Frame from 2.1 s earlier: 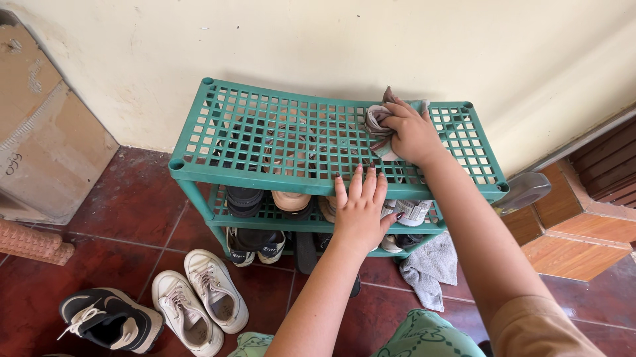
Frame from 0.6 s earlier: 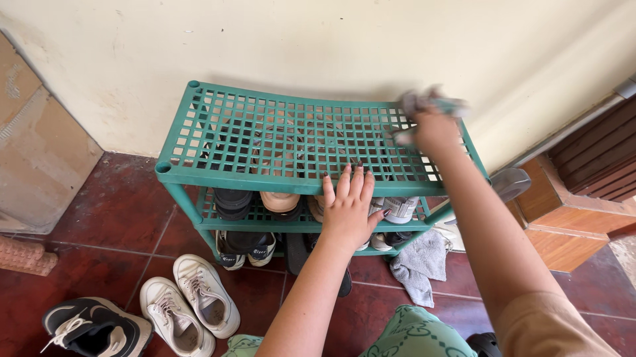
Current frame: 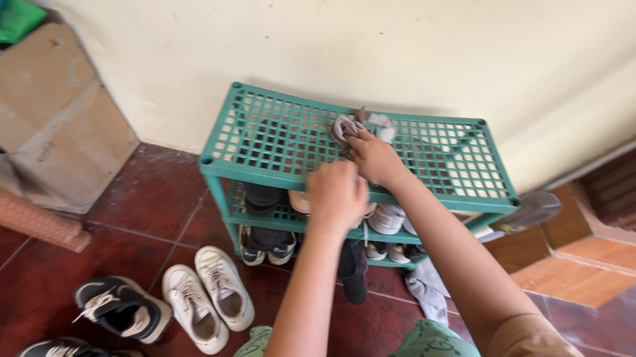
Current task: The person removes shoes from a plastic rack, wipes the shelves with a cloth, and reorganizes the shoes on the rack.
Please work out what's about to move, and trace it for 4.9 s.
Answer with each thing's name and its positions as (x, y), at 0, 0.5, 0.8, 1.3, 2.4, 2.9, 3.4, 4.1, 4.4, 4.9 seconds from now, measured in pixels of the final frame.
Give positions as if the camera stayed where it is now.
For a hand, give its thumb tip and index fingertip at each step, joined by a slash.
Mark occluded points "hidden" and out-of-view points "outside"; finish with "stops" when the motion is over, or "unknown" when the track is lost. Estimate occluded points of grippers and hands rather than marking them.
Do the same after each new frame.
crumpled gray patterned cloth: (358, 128) (253, 112) (257, 97) (234, 104) (230, 103) (256, 82) (249, 86) (266, 85) (265, 89) (259, 90)
left hand: (359, 184)/(349, 178) (253, 168)/(224, 144) (257, 169)/(227, 147) stops
right hand: (350, 154)/(348, 138) (249, 142)/(239, 135) (254, 117)/(253, 107) (241, 132)/(238, 131) (233, 134)/(237, 139) (256, 107)/(256, 105) (259, 105)/(255, 89) (277, 102)/(272, 93) (272, 108)/(264, 102) (270, 108)/(258, 99)

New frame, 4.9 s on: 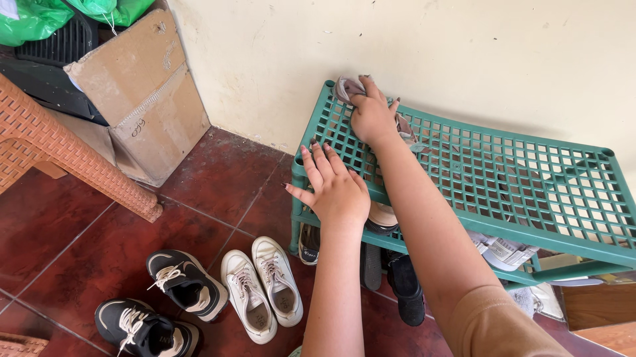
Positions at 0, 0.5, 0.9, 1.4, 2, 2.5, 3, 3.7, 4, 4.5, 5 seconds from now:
crumpled gray patterned cloth: (353, 91) (365, 86) (354, 95) (355, 94) (382, 90) (406, 92) (374, 106) (377, 116) (359, 109) (361, 112) (382, 114)
right hand: (361, 111)/(349, 101) (369, 98)/(366, 92) (367, 109)/(354, 105) (366, 106)/(355, 98) (374, 114)/(370, 104) (400, 118)/(399, 104) (386, 124)/(372, 111) (385, 122)/(377, 116) (372, 140)/(358, 138) (373, 134)/(354, 126) (373, 141)/(355, 133)

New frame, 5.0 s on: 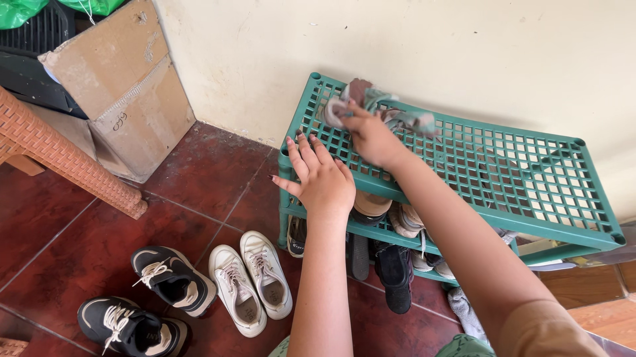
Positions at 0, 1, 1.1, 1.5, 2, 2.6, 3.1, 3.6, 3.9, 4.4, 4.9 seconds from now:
crumpled gray patterned cloth: (368, 106) (357, 112) (359, 112) (370, 112) (385, 109) (386, 111) (398, 111) (379, 103) (381, 102) (380, 99) (432, 105)
left hand: (336, 163)/(309, 138) (335, 163)/(310, 139) (335, 163)/(310, 140) (336, 162)/(312, 142) (335, 162)/(312, 143) (335, 163)/(311, 143) (335, 161)/(310, 141) (382, 173)/(355, 146) stops
right hand: (360, 133)/(342, 126) (357, 148)/(343, 143) (359, 146)/(343, 138) (354, 145)/(341, 134) (372, 128)/(370, 116) (382, 129)/(378, 119) (395, 121)/(390, 117) (368, 117)/(368, 116) (372, 119)/(377, 109) (382, 117)/(375, 105) (424, 118)/(424, 106)

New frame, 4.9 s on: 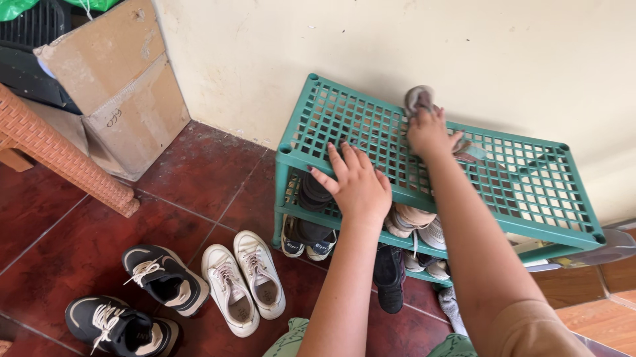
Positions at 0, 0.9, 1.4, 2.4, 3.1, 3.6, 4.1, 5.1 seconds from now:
crumpled gray patterned cloth: (425, 107) (416, 124) (434, 124) (412, 123) (413, 120) (413, 114) (382, 121) (474, 133)
left hand: (376, 175)/(350, 149) (373, 174)/(349, 150) (371, 172)/(348, 149) (372, 173)/(348, 149) (372, 174)/(348, 149) (372, 174)/(346, 149) (369, 174)/(345, 149) (409, 180)/(391, 155)
right hand: (417, 119)/(417, 108) (409, 139)/(398, 128) (433, 136)/(428, 123) (408, 140)/(402, 133) (406, 126)/(404, 119) (399, 127)/(394, 119) (377, 129)/(374, 120) (454, 139)/(458, 124)

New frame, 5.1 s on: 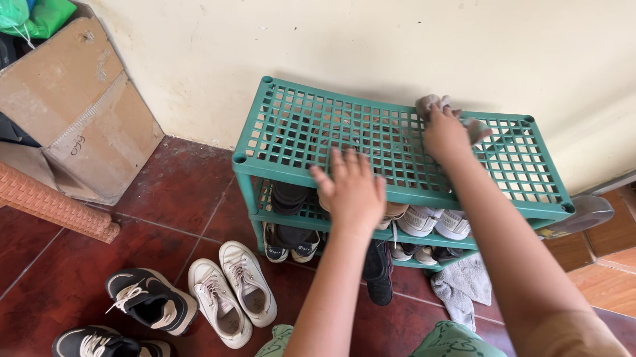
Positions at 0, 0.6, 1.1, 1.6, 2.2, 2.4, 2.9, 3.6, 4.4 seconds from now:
crumpled gray patterned cloth: (444, 113) (389, 106) (389, 113) (384, 108) (371, 114) (398, 105) (379, 109) (505, 107) (492, 107)
left hand: (379, 172)/(358, 148) (412, 196)/(397, 164) (410, 195)/(396, 166) (407, 196)/(393, 168) (408, 197)/(394, 175) (409, 195)/(393, 167) stops
right hand: (424, 121)/(427, 106) (387, 120)/(373, 108) (395, 134)/(376, 123) (384, 131)/(365, 116) (379, 130)/(364, 126) (402, 120)/(391, 111) (385, 134)/(362, 119) (486, 127)/(486, 103) (475, 132)/(474, 120)

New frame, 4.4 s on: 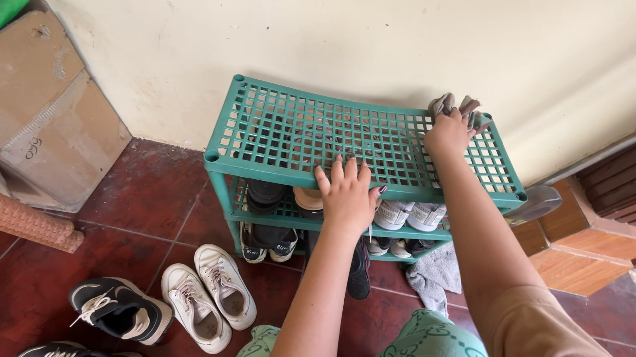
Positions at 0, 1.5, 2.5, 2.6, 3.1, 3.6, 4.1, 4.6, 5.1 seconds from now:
crumpled gray patterned cloth: (454, 109) (496, 123) (489, 159) (452, 161) (452, 166) (442, 161) (478, 177) (540, 204) (429, 188)
left hand: (379, 190)/(364, 164) (430, 231)/(423, 186) (420, 208)/(409, 173) (415, 204)/(405, 171) (407, 202)/(402, 173) (407, 203)/(402, 174) (406, 210)/(403, 173) (395, 209)/(403, 172) (386, 208)/(388, 161)
right hand: (439, 132)/(439, 121) (489, 150)/(477, 132) (476, 185)/(471, 166) (447, 191)/(444, 177) (446, 192)/(441, 180) (438, 184)/(429, 168) (452, 201)/(456, 190) (471, 207)/(506, 192) (397, 218)/(404, 193)

